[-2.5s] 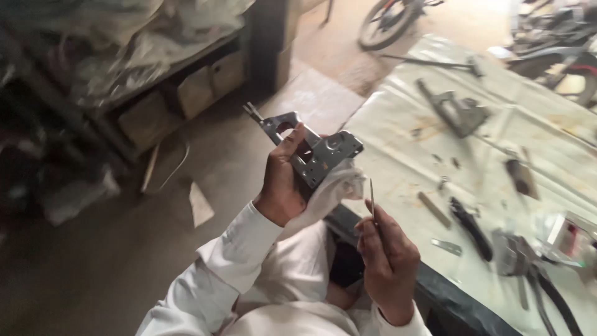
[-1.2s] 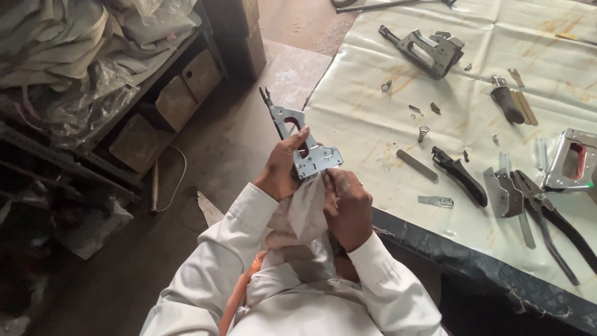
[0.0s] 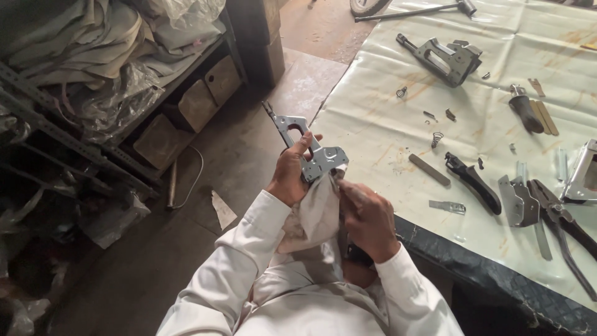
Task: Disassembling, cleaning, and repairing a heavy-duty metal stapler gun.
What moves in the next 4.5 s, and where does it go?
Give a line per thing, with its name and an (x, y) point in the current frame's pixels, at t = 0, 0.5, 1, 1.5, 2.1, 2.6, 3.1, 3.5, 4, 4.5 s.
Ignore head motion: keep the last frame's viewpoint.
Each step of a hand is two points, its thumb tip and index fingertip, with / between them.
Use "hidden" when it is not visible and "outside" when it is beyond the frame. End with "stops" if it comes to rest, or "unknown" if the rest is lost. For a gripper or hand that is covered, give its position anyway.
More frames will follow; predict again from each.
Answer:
chrome staple gun body: (308, 149) (309, 145) (310, 146) (310, 144) (306, 147) (302, 145) (278, 148) (283, 140) (306, 147) (313, 146)
stained white cloth: (315, 215) (319, 207) (317, 211) (318, 214) (316, 214) (314, 218) (331, 207) (347, 212) (328, 211) (332, 215)
small red-handled screwdriver: (338, 187) (353, 172) (342, 173) (343, 183) (344, 196) (372, 183) (402, 169) (433, 179) (393, 183) (357, 186)
left hand: (306, 133)/(322, 136) (305, 135)/(320, 137) (307, 135)/(326, 140) (300, 132)/(317, 134) (296, 129)/(314, 132) (285, 125)/(310, 127) (263, 132)/(297, 133) (265, 121)/(295, 129) (297, 135)/(308, 144) (319, 136)/(328, 148)
right hand: (340, 193)/(338, 178) (355, 177)/(357, 181) (339, 176)/(340, 177) (338, 188)/(346, 191) (341, 203)/(344, 198) (339, 166)/(339, 162) (386, 166)/(381, 170) (412, 169)/(418, 165) (347, 175)/(343, 152) (358, 185)/(357, 171)

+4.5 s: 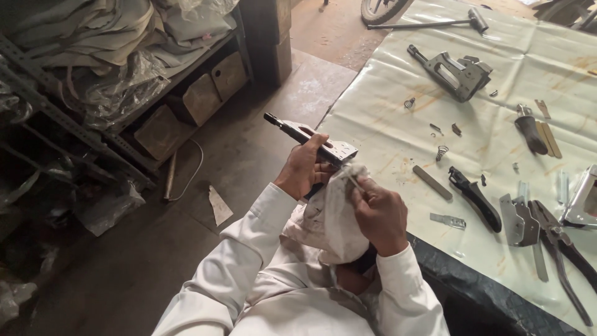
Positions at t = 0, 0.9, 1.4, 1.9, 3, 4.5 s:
chrome staple gun body: (317, 145) (347, 165) (347, 167) (345, 168) (338, 164) (289, 178)
small red-handled screwdriver: (359, 188) (398, 171) (411, 173) (408, 175) (390, 169) hidden
left hand: (325, 135)/(332, 148) (317, 156)/(317, 163) (315, 174)/(320, 154) (304, 176)/(309, 161) (324, 182)/(332, 158) (278, 197)/(268, 184)
right hand: (360, 187)/(360, 173) (375, 176)/(383, 173) (404, 175)/(399, 173) (396, 176)/(385, 166) (373, 180)/(372, 172) (368, 184)/(373, 172)

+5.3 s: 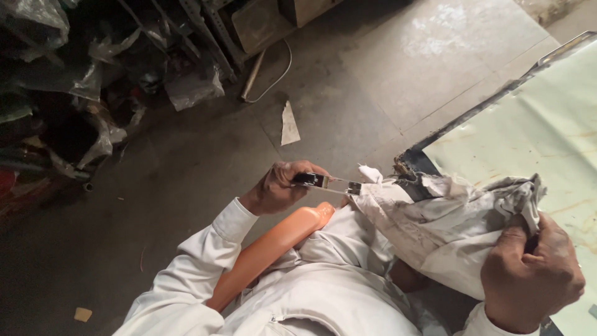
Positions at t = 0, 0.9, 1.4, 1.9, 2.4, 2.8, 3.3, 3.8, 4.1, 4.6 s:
chrome staple gun body: (322, 183) (410, 170) (408, 161) (339, 168) (363, 178) (392, 182) (402, 172) (344, 150) (334, 143) (329, 144)
stained white cloth: (443, 224) (432, 206) (448, 222) (474, 192) (548, 172) stops
small red-handled screwdriver: hidden hidden hidden hidden hidden (476, 201) (447, 200) (422, 199) (395, 218) (382, 209)
left hand: (310, 185)/(324, 177) (412, 174)/(424, 168) (389, 153)/(398, 143) (334, 158)/(329, 155) (359, 158)/(353, 159) (393, 176)/(389, 172) (349, 149)/(368, 151) (328, 115)/(354, 129) (317, 114)/(335, 121) (306, 109)/(330, 114)
right hand: (523, 235)/(528, 224) (455, 218)/(467, 204) (528, 217)/(524, 201) outside outside (449, 196)/(426, 179) (425, 196)/(429, 171) (416, 213)/(424, 198) (393, 234)/(400, 206) (379, 226)/(382, 208)

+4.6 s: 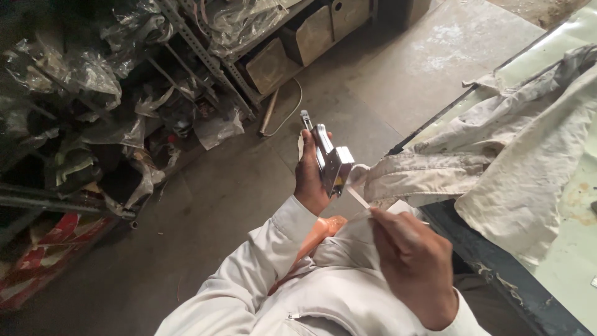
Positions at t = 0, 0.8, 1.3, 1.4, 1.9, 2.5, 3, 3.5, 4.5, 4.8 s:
chrome staple gun body: (328, 161) (326, 156) (327, 154) (328, 153) (348, 138) (369, 129) (409, 128) (416, 132) (413, 108) (411, 103)
stained white cloth: (504, 159) (504, 159) (504, 159) (504, 159) (504, 159) (478, 169) (476, 160) stops
small red-handled screwdriver: (369, 208) (374, 205) hidden hidden hidden hidden hidden (470, 183) (437, 168) (428, 164)
left hand: (303, 132)/(326, 134) (298, 133)/(318, 132) (295, 129)/(313, 131) (297, 130)/(313, 132) (315, 121)/(328, 127) (335, 111)/(347, 117) (379, 104)/(392, 108) (388, 103)/(396, 110) (383, 78)/(403, 90) (383, 70)/(407, 81)
right hand: (369, 225)/(368, 207) (380, 227)/(377, 209) (429, 221)/(427, 201) (481, 223)/(484, 207) (495, 205)/(498, 200) (474, 138)/(476, 137) (461, 170)/(475, 157) (475, 194)/(474, 180) (430, 165)/(429, 155) (431, 172)/(426, 171)

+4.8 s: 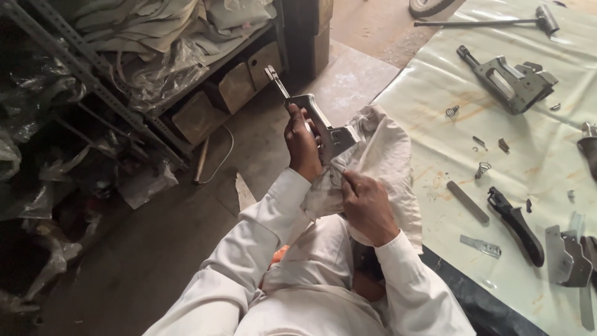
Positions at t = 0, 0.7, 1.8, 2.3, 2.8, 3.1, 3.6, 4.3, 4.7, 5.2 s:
chrome staple gun body: (320, 128) (332, 134) (328, 135) (328, 131) (336, 133) (338, 133) (330, 135) (308, 136) (294, 139) (280, 156)
stained white cloth: (375, 166) (375, 166) (375, 166) (375, 166) (375, 166) (375, 166) (375, 166) (371, 170) (374, 172) (354, 173)
small red-handled screwdriver: (341, 174) hidden (346, 185) (355, 177) (351, 172) hidden hidden hidden hidden hidden
left hand: (291, 106)/(313, 112) (305, 111)/(325, 118) (303, 112)/(324, 113) (300, 111)/(320, 122) (311, 107)/(332, 120) (314, 107)/(334, 121) (298, 113)/(322, 120) (284, 120)/(306, 121) (275, 130)/(294, 127) (266, 140)/(288, 138)
right hand: (344, 179)/(342, 180) (346, 181)/(344, 184) (348, 188)/(344, 180) (352, 185)/(352, 181) (350, 179)/(355, 183) (349, 181)/(352, 185) (356, 182)/(360, 183) (357, 170)/(357, 169) (368, 176)/(375, 169) (345, 165)/(360, 163)

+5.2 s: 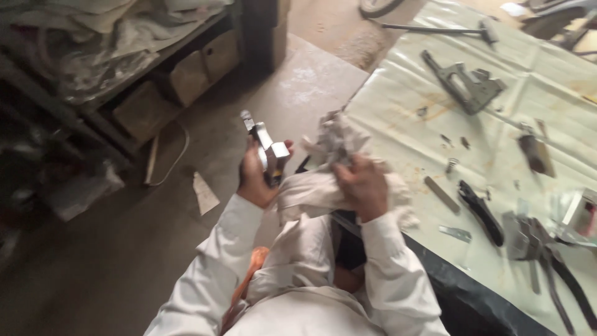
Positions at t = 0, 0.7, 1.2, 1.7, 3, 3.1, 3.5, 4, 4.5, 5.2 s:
chrome staple gun body: (268, 154) (254, 176) (338, 146) (347, 160) (399, 155) stops
stained white cloth: (340, 173) (341, 151) (354, 153) outside outside outside outside (526, 163) (223, 195) (231, 208)
conical coil spring: (451, 165) (451, 165) (451, 165) (451, 165) (451, 165) (451, 165) (465, 176) (423, 143) (337, 163) (225, 189)
left hand: (249, 137)/(272, 136) (224, 152)/(252, 161) (302, 116)/(328, 112) (315, 129)/(332, 137) (442, 159)/(443, 154) (461, 156)/(471, 152) (467, 171)/(465, 169) (421, 143)/(418, 140) (251, 195)/(258, 191) (217, 193)/(219, 189)
right hand: (333, 164)/(347, 163) (373, 115)/(347, 115) (374, 131)/(369, 135) outside (532, 214)/(537, 216) outside outside unknown

